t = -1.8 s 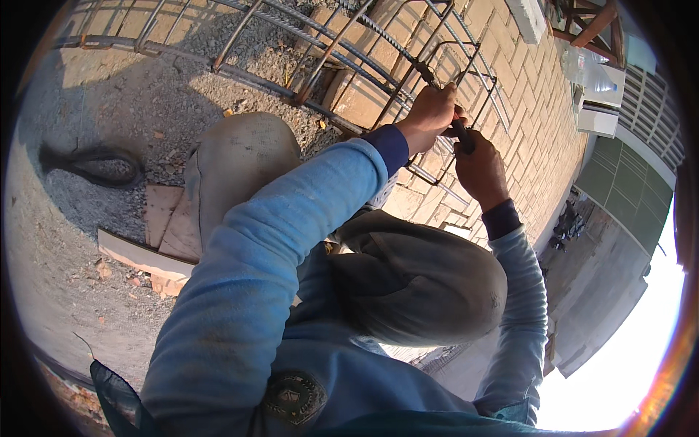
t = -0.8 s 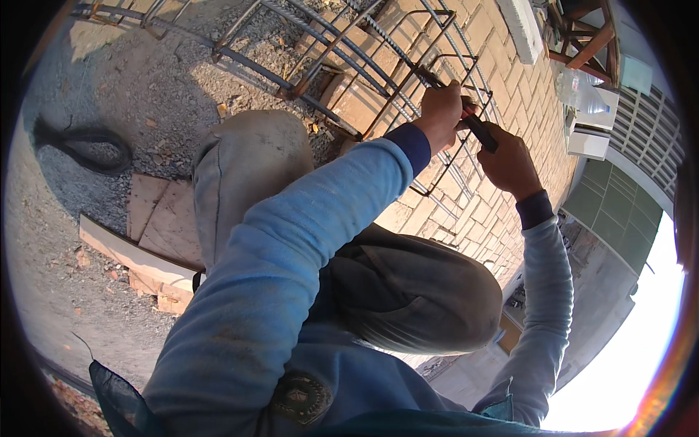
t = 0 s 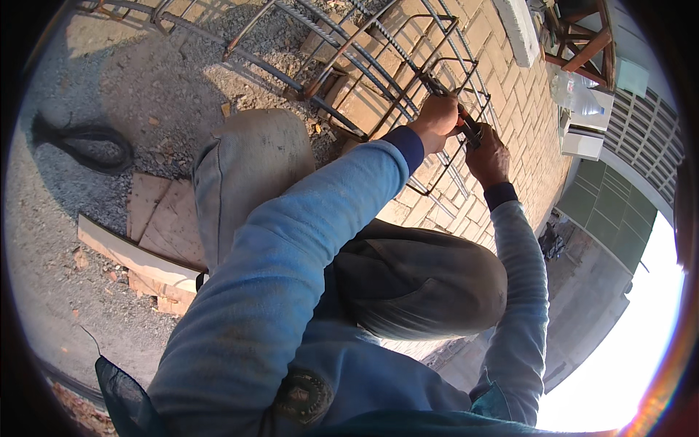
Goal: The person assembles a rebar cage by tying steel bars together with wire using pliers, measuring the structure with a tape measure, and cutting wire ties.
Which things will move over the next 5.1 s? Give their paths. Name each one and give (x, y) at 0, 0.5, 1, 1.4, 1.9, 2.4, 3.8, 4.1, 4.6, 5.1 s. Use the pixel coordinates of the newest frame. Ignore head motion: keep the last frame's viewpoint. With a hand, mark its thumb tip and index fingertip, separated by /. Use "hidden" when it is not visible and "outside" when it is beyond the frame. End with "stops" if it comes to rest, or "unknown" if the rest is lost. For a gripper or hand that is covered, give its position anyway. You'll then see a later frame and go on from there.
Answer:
pliers with black and orange handles: (455, 108) (449, 106) (446, 109) (451, 98) (429, 106) (432, 119) (427, 113) stops
left hand: (455, 95)/(462, 106) (466, 91)/(466, 109) (466, 100)/(462, 115) (470, 114)/(446, 122) (440, 95)/(429, 111) (448, 98)/(431, 102) (370, 31)/(368, 16) (371, 22)/(363, 11) outside (335, 18)/(358, 3)
right hand: (471, 139)/(477, 132) (460, 154)/(466, 158) (455, 151)/(458, 152) (452, 134)/(462, 135) (418, 129)/(438, 127) (450, 130)/(452, 126) (372, 30)/(357, 24) (361, 15)/(364, 14) (365, 18)/(365, 21) (366, 25)/(348, 15)

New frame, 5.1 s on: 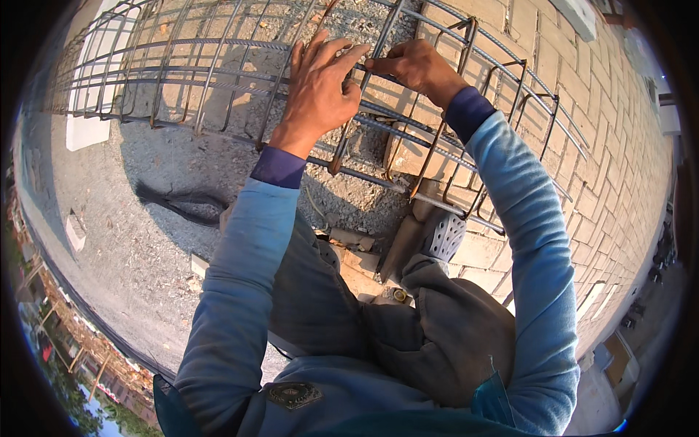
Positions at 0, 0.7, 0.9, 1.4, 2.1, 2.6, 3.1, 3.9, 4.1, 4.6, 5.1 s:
pliers with black and orange handles: (474, 149) (474, 149) (474, 149) (474, 149) (474, 149) (474, 149) (474, 149) (488, 135) (492, 132) (458, 104) (447, 52)
short piece of thin tie wire: (364, 66) (365, 71) (362, 68) (360, 60) (362, 71) (385, 69) (387, 64) (383, 66) (383, 66) (383, 66) hidden
left hand: (347, 79)/(362, 53) (348, 87)/(348, 84) (347, 85)/(348, 76) (336, 62)/(345, 55) (354, 74)/(358, 67) (371, 77)/(372, 69) (371, 77)/(379, 66) (422, 88)/(425, 93) (435, 93)/(437, 108) (436, 61)/(461, 94) (396, 25)/(447, 44)
right hand: (384, 70)/(361, 67) (375, 68)/(373, 67) (365, 67)/(375, 65) (368, 62)/(395, 60) (369, 71)/(394, 71) (410, 72)/(412, 65) (392, 52)/(406, 44) (502, 179)/(509, 143) (498, 169)/(506, 139) (475, 127)/(488, 128) (463, 59)/(464, 43)

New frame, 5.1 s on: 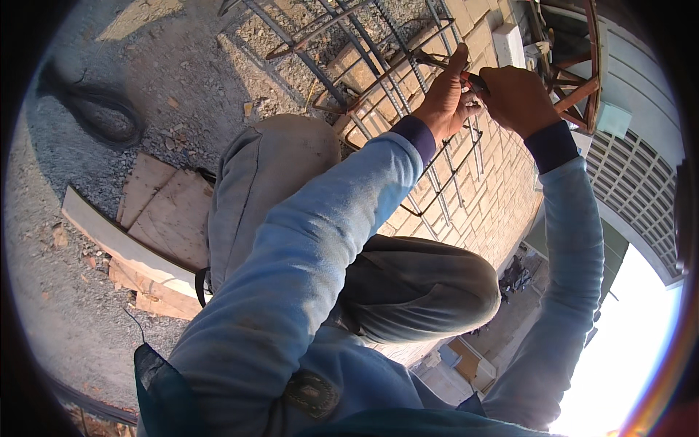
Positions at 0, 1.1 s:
right hand: (481, 89)/(485, 81) (476, 117)/(492, 130)

